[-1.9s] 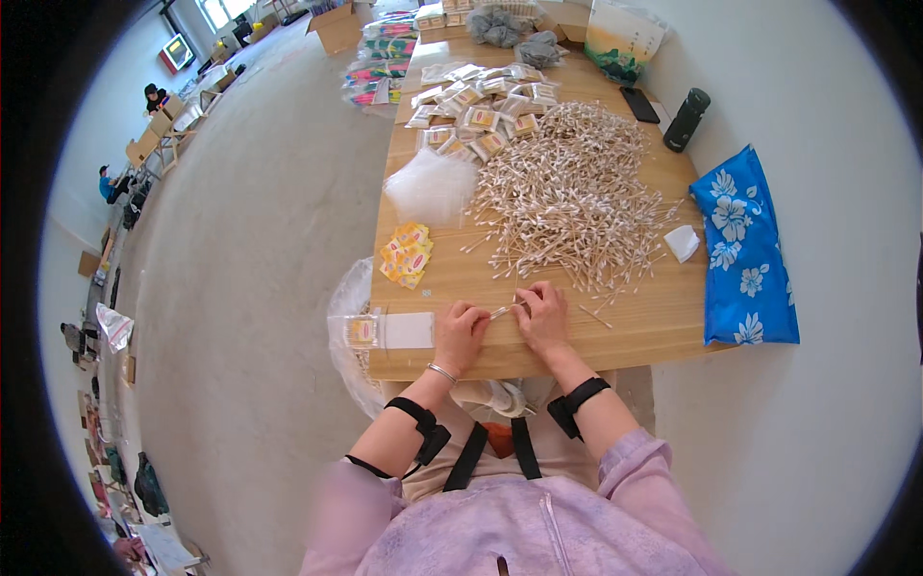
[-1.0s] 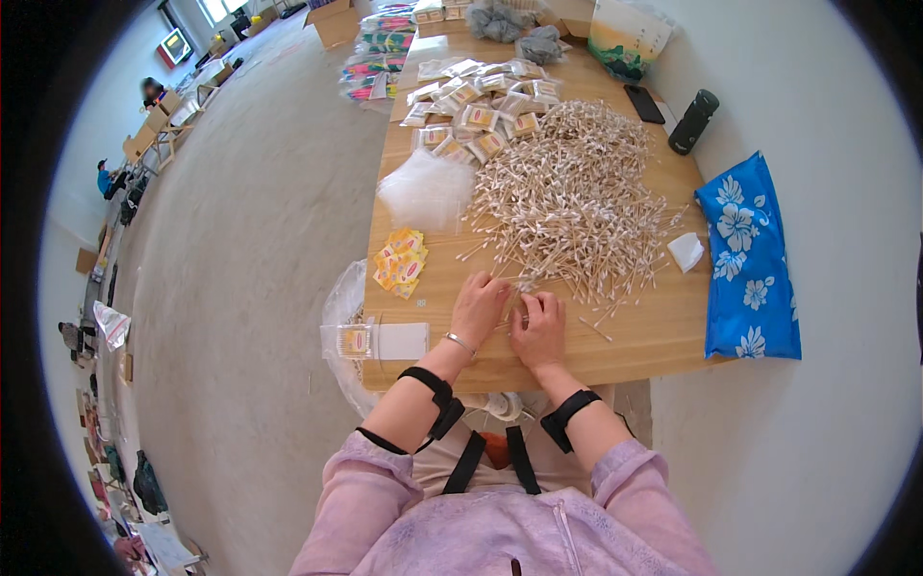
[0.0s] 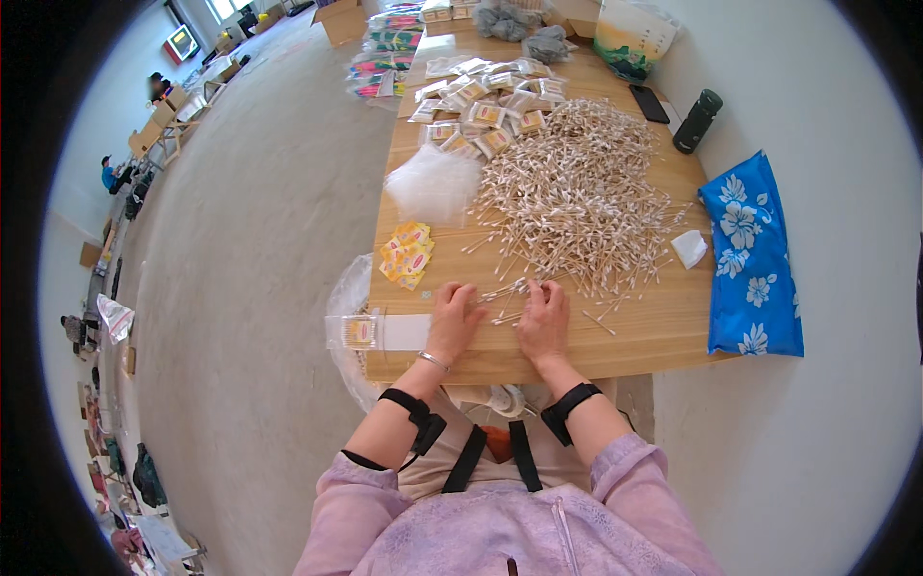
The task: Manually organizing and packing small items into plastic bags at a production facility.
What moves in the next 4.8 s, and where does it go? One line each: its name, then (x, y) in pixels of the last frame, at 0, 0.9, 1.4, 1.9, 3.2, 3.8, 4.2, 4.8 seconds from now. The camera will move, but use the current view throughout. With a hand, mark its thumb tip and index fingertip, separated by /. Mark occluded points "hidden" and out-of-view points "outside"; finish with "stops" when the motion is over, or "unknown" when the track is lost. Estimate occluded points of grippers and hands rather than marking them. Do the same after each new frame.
bunch of cotton swabs: (508, 300) (517, 303) (529, 307) (513, 327) (486, 324) (485, 321) (483, 317) (490, 310)
left hand: (480, 308)/(475, 296) (507, 307)/(503, 293) (520, 323)/(518, 310) (500, 333)/(506, 326) (468, 312)/(464, 291) (463, 306)/(463, 292) unknown
right hand: (529, 303)/(532, 279) (533, 303)/(534, 282) (545, 301)/(542, 287) (532, 287)/(546, 283) (485, 347)/(504, 302) (482, 344)/(498, 294) (481, 348)/(491, 299) (491, 328)/(506, 280)

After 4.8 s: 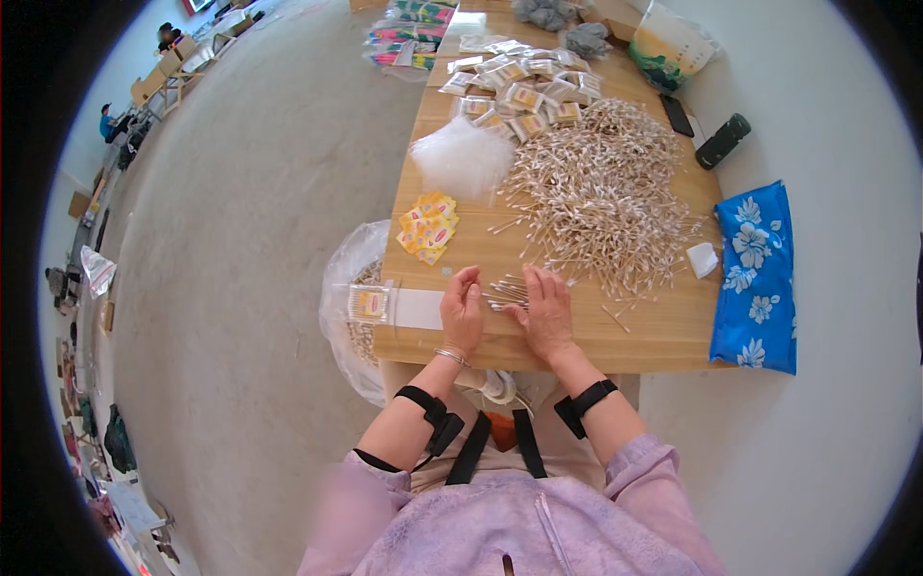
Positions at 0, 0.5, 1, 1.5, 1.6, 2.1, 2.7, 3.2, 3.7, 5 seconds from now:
bunch of cotton swabs: (508, 294) (501, 290) (514, 297) (507, 296) (502, 295) (493, 297) (493, 303) (489, 304) (502, 305) (493, 309)
right hand: (506, 312)/(528, 265) (495, 312)/(513, 266) (552, 286)/(559, 266) (537, 280)/(537, 261) (531, 276)/(530, 258) (507, 286)/(504, 270) (516, 287)/(512, 268) (492, 330)/(507, 285) (611, 324)/(618, 321) (509, 298)/(525, 267)

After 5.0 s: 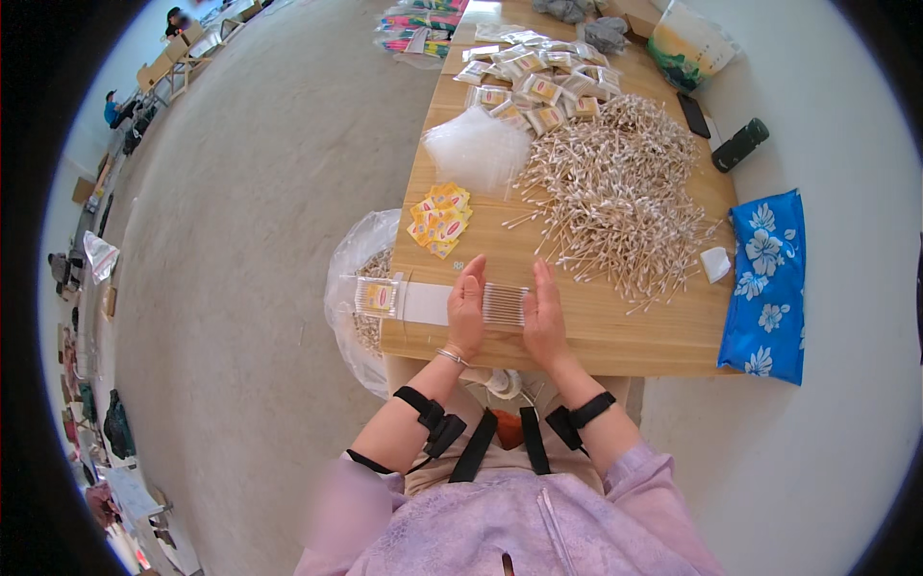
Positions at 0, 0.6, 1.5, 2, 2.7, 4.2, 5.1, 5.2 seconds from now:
bunch of cotton swabs: (503, 305) (492, 304) (493, 298) (493, 296) (494, 296) (501, 305) (471, 303) (459, 301)
left hand: (468, 273)/(479, 257) (471, 277)/(477, 261) (506, 358)/(497, 312) (510, 354)/(495, 306) (509, 342)/(494, 298) (489, 329)/(489, 285) (449, 279)/(459, 262) (436, 277)/(447, 260)
right hand: (520, 295)/(538, 264) (482, 343)/(512, 285) (488, 341)/(512, 285) (495, 340)/(514, 285) (495, 340)/(513, 285) (487, 344)/(514, 284) (461, 337)/(487, 291) (449, 334)/(473, 289)

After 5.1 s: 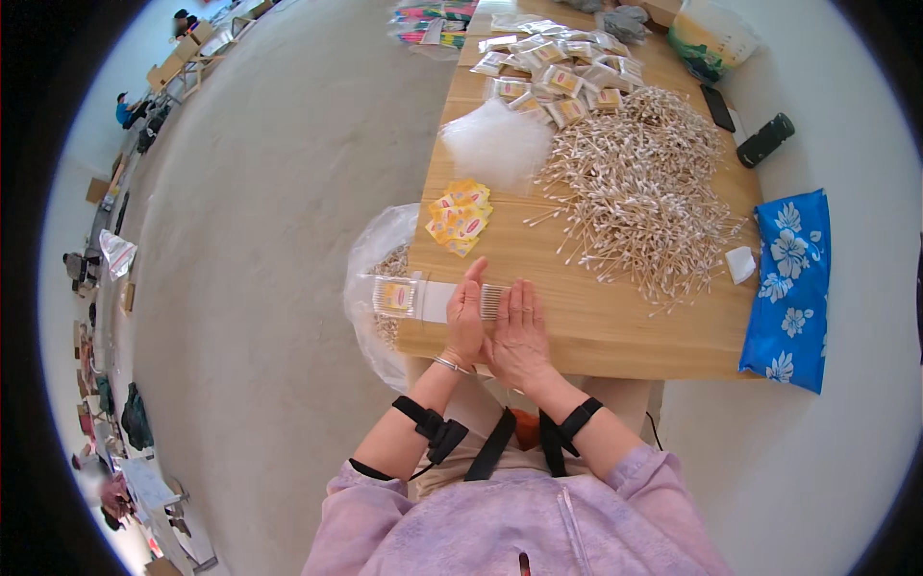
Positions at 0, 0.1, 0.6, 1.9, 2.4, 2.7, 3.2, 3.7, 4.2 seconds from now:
bunch of cotton swabs: (492, 302) (479, 301) (453, 304) (430, 299) (431, 298) (429, 300) (401, 297) (407, 293) hidden
left hand: (469, 279)/(479, 260) (456, 277)/(467, 258) (426, 280)/(440, 263) (395, 277)/(406, 266) (387, 273)/(403, 265) (371, 273)/(402, 263) (365, 276)/(402, 260) (395, 277)/(407, 262) (464, 290)/(457, 259)
right hand: (482, 337)/(508, 291) (469, 334)/(494, 288) (445, 333)/(472, 284) (419, 336)/(446, 284) (418, 320)/(448, 276) (440, 284)/(459, 251) (409, 285)/(427, 254) (412, 287)/(424, 254) (558, 236)/(563, 209)

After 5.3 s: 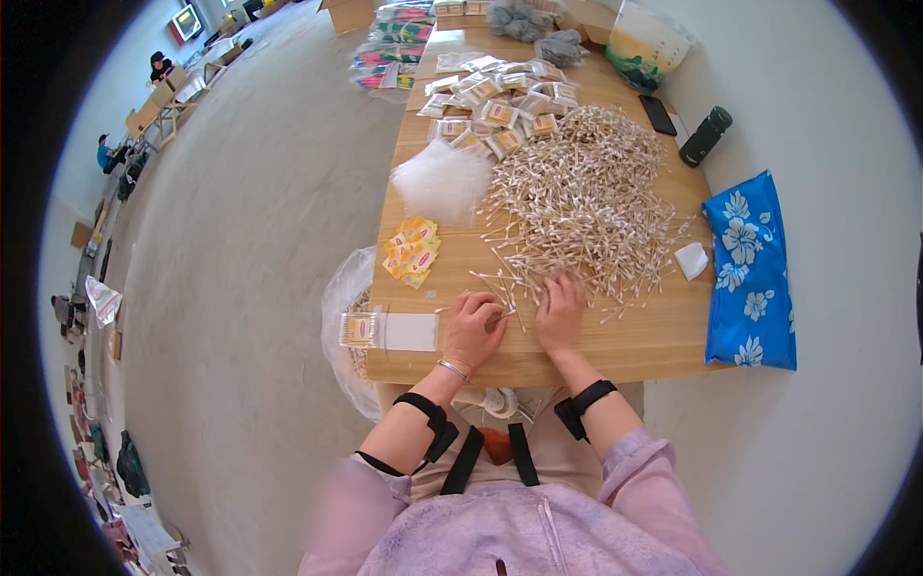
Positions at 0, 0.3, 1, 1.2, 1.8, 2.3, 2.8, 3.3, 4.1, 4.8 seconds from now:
bunch of cotton swabs: (505, 289) (505, 289) (507, 289) (511, 293) (503, 305) (514, 298) (509, 316) (497, 316) stops
left hand: (501, 321)/(499, 311) (490, 315)/(483, 292) (490, 305)/(488, 300) (503, 318)/(499, 313) (478, 326)/(480, 317) (495, 292)/(498, 283) (497, 325)/(494, 318) (499, 327)/(495, 304) (488, 318)/(474, 285) (500, 329)/(492, 294)
right hand: (544, 295)/(547, 277) (531, 296)/(542, 277) (530, 298)/(531, 292) (527, 298)/(531, 292) (520, 298)/(530, 291) (529, 305)/(530, 296) (534, 296)/(536, 293) (508, 296)/(516, 293) (512, 299)/(503, 295) (508, 303)/(505, 279)

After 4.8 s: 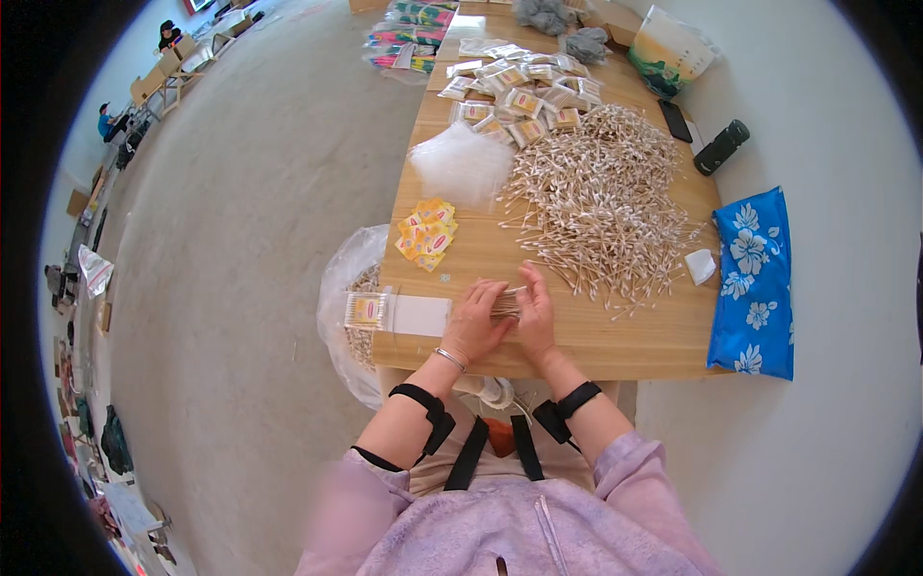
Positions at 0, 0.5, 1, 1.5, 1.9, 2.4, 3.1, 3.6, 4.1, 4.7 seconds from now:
bunch of cotton swabs: (506, 302) (487, 299) (487, 306) (500, 307) (493, 309) (492, 310) (482, 310) (490, 311) stops
left hand: (510, 319)/(505, 283) (463, 278)/(467, 264) (463, 277)/(468, 266) (457, 280)/(465, 266) (460, 284)/(468, 268) (455, 286)/(466, 267) (452, 284)/(464, 267) unknown
right hand: (520, 293)/(519, 269) (481, 322)/(503, 272) (479, 333)/(502, 283) (541, 283)/(545, 262) (530, 278)/(528, 260) (530, 279)/(522, 264) (473, 334)/(494, 286) (517, 295)/(529, 268) (510, 290)/(511, 275) (503, 316)/(504, 310)

